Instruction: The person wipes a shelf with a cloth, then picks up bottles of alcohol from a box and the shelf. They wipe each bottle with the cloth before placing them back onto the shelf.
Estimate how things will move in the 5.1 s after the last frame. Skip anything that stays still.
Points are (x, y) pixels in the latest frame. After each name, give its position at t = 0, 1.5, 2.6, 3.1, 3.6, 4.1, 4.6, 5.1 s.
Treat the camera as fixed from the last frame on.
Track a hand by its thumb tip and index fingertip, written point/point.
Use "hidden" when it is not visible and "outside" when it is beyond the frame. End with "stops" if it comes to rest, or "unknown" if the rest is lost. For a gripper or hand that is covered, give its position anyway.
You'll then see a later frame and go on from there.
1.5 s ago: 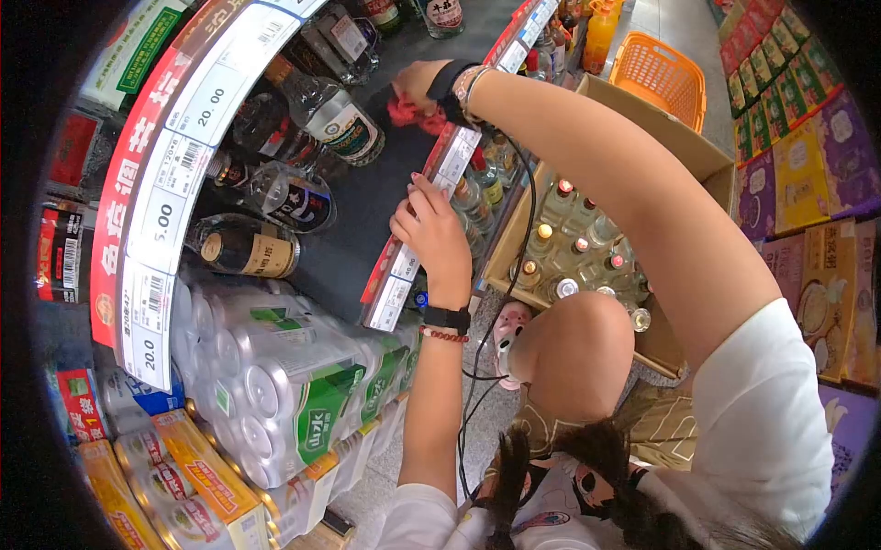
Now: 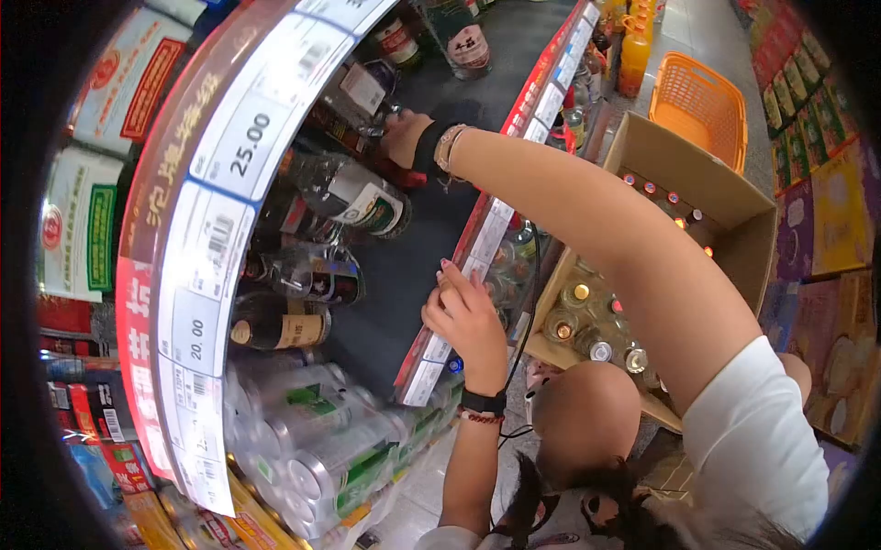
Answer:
red cloth: (402, 168) (434, 124) (469, 148) (489, 97) (445, 124) (426, 122) (399, 165) (415, 112)
left hand: (472, 278)/(447, 264) (510, 183)/(494, 186) (510, 180)/(493, 175) (513, 180)/(497, 174) (509, 180)/(494, 178) (508, 181)/(493, 174) (509, 185)/(497, 193) (507, 183)/(493, 172)
right hand: (396, 160)/(392, 145) (439, 122)/(425, 107) (484, 136)/(460, 135) (486, 76)/(482, 74) (438, 110)/(441, 106) (421, 114)/(419, 110) (395, 152)/(396, 149) (413, 99)/(417, 91)

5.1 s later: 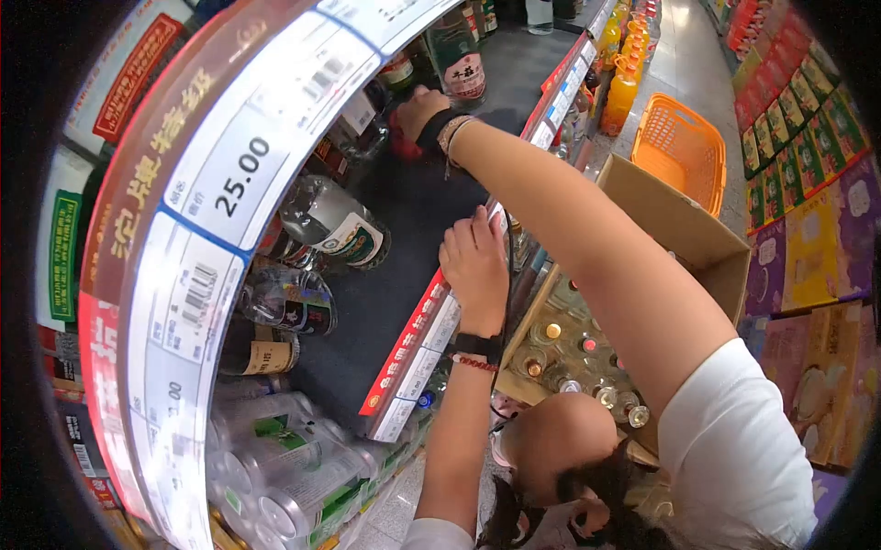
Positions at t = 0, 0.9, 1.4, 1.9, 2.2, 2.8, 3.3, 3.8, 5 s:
red cloth: (403, 137) (433, 163) (441, 145) (459, 149) (455, 133) (460, 146) (453, 116) (457, 111) (469, 133)
clear liquor bottle with pink-and-white label: (458, 58) (458, 58) (458, 58) (458, 58) (455, 51) (418, 63) (388, 128) (428, 218) (438, 54)
left hand: (493, 223)/(482, 212) (498, 226)/(485, 223) (499, 222)/(484, 215) (462, 219)/(437, 187) (500, 60)/(477, 61) (473, 61)/(451, 57) (470, 101)/(431, 96) (491, 190)/(432, 149) (474, 63)/(446, 55)
right hand: (403, 124)/(408, 115) (439, 155)/(443, 149) (444, 132)/(449, 129) (465, 140)/(464, 133) (461, 157)/(461, 134) (467, 143)/(462, 134) (459, 108)/(456, 102) (460, 105)/(461, 100) (474, 125)/(467, 116)

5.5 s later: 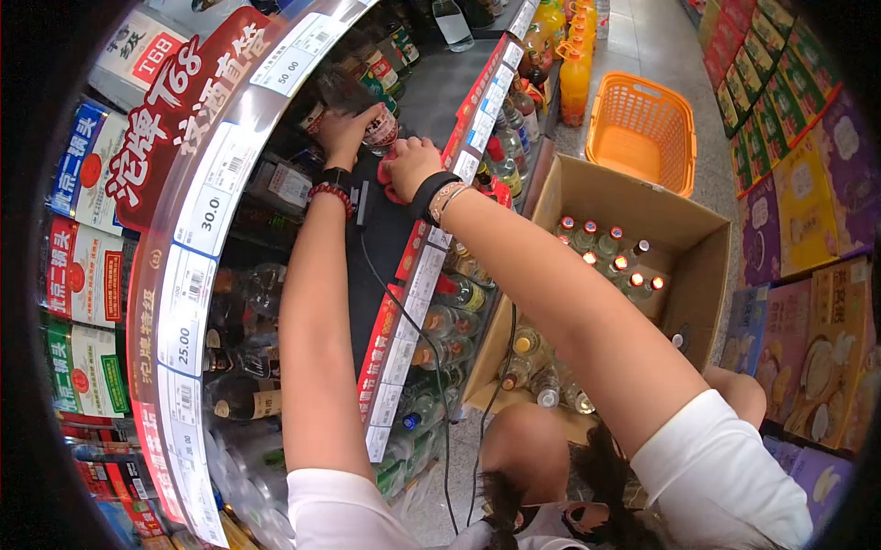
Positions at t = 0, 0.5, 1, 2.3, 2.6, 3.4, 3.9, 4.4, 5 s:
red cloth: (391, 179) (390, 181) (390, 183) (423, 139) (420, 138) (423, 143) (420, 129) (428, 102) (461, 74)
clear liquor bottle with pink-and-white label: (358, 107) (359, 110) (373, 118) stops
left hand: (385, 103)/(360, 105) (384, 110)/(360, 107) (449, 235)/(414, 216) (442, 214)/(423, 205) (444, 216)/(424, 205) (452, 207)/(428, 198) (463, 211)/(390, 196) (446, 236)/(391, 194) (443, 239)/(393, 195)
right hand: (396, 182)/(389, 169) (397, 189)/(387, 175) (393, 184)/(390, 170) (432, 122)/(413, 134) (430, 128)/(418, 137) (427, 133)/(424, 127) (429, 127)/(426, 126) (425, 105)/(427, 106) (433, 71)/(445, 61)

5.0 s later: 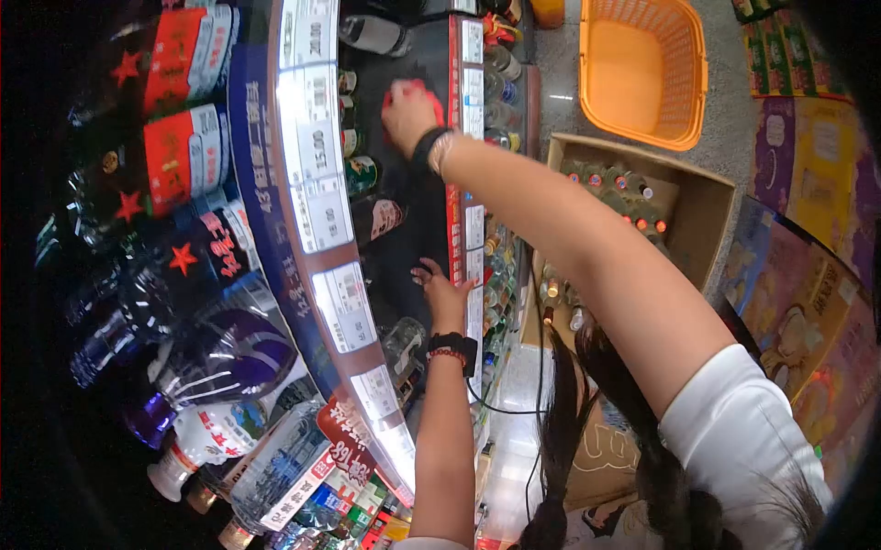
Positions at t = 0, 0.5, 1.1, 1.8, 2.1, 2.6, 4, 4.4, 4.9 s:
red cloth: (418, 103) (410, 111) (421, 143) (433, 59) (436, 48) (426, 89) (468, 166) (634, 143) (404, 112)
left hand: (475, 280)/(420, 257) (477, 280)/(424, 259) (474, 280)/(421, 257) (474, 281)/(422, 258) (474, 280)/(422, 258) (474, 280)/(422, 258) (476, 278)/(419, 257) (479, 250)/(415, 231) (458, 162)/(451, 155)
right hand: (386, 116)/(393, 94) (383, 127)/(382, 123) (406, 178)/(405, 164) (416, 66)/(423, 65) (418, 60)/(424, 54) (401, 101)/(405, 97) (468, 181)/(479, 148) (647, 148)/(624, 116) (407, 110)/(397, 107)

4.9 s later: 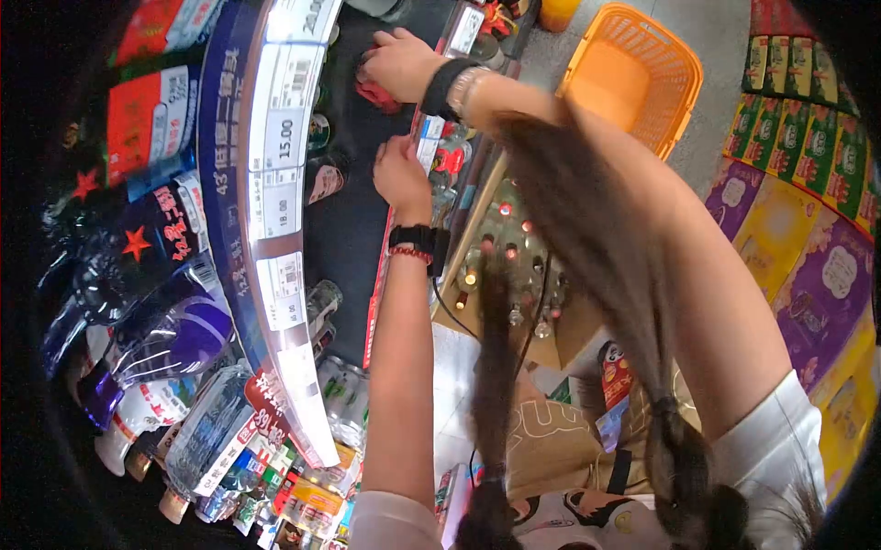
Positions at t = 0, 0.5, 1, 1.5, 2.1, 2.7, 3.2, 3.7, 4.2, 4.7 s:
red cloth: (376, 87) (381, 86) (423, 78) (549, 30) (576, 85) (599, 122) (470, 7) (372, 29) (372, 28) (368, 16)
clear liquor bottle with white label and red cap: (380, 5) (380, 5) (380, 5) (380, 5) (380, 5) outside (365, 73) (354, 86) (363, 80) (360, 81)
left hand: (413, 147)/(408, 139) (408, 149)/(407, 147) (401, 137)/(383, 128) (400, 49)/(376, 54) (424, 85)/(416, 85) outside (388, 66)/(345, 72) (382, 78)/(342, 82) (385, 74)/(354, 72) (386, 75)/(354, 72)
right hand: (380, 85)/(371, 79) (386, 121)/(385, 113) (440, 125)/(410, 113) (565, 59)/(537, 32) (577, 113)/(562, 83) (608, 148)/(585, 118) (484, 38)/(452, 1) (369, 36)/(366, 36) (373, 33)/(371, 30) (364, 34)/(367, 32)

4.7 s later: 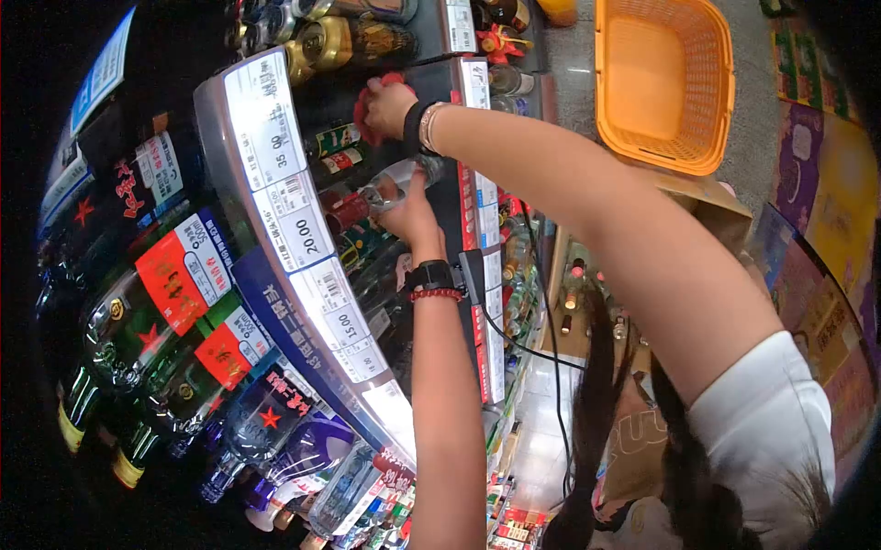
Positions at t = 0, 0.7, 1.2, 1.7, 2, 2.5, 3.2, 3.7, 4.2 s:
red cloth: (374, 107) (412, 86) (387, 114) (424, 86) (414, 85) (716, 146) (778, 224) (765, 232) (532, 100)
clear liquor bottle with white label and red cap: (395, 184) (395, 186) (386, 191) (389, 189) (389, 189) (386, 139) (364, 93) (354, 94) (351, 106)
left hand: (417, 169)/(387, 171) (416, 169)/(381, 178) (419, 167)/(384, 174) (418, 167)/(394, 178) (420, 169)/(383, 179) (405, 127)/(373, 134) (386, 85)/(349, 101) (394, 88)/(344, 108) (477, 165)/(446, 160)
right hand: (380, 127)/(382, 122) (398, 109)/(403, 106) (391, 151)/(393, 144) (413, 116)/(422, 93) (396, 113)/(398, 99) (726, 184)/(728, 124) (788, 248)/(784, 207) (776, 260)/(775, 214) (563, 99)/(513, 65)

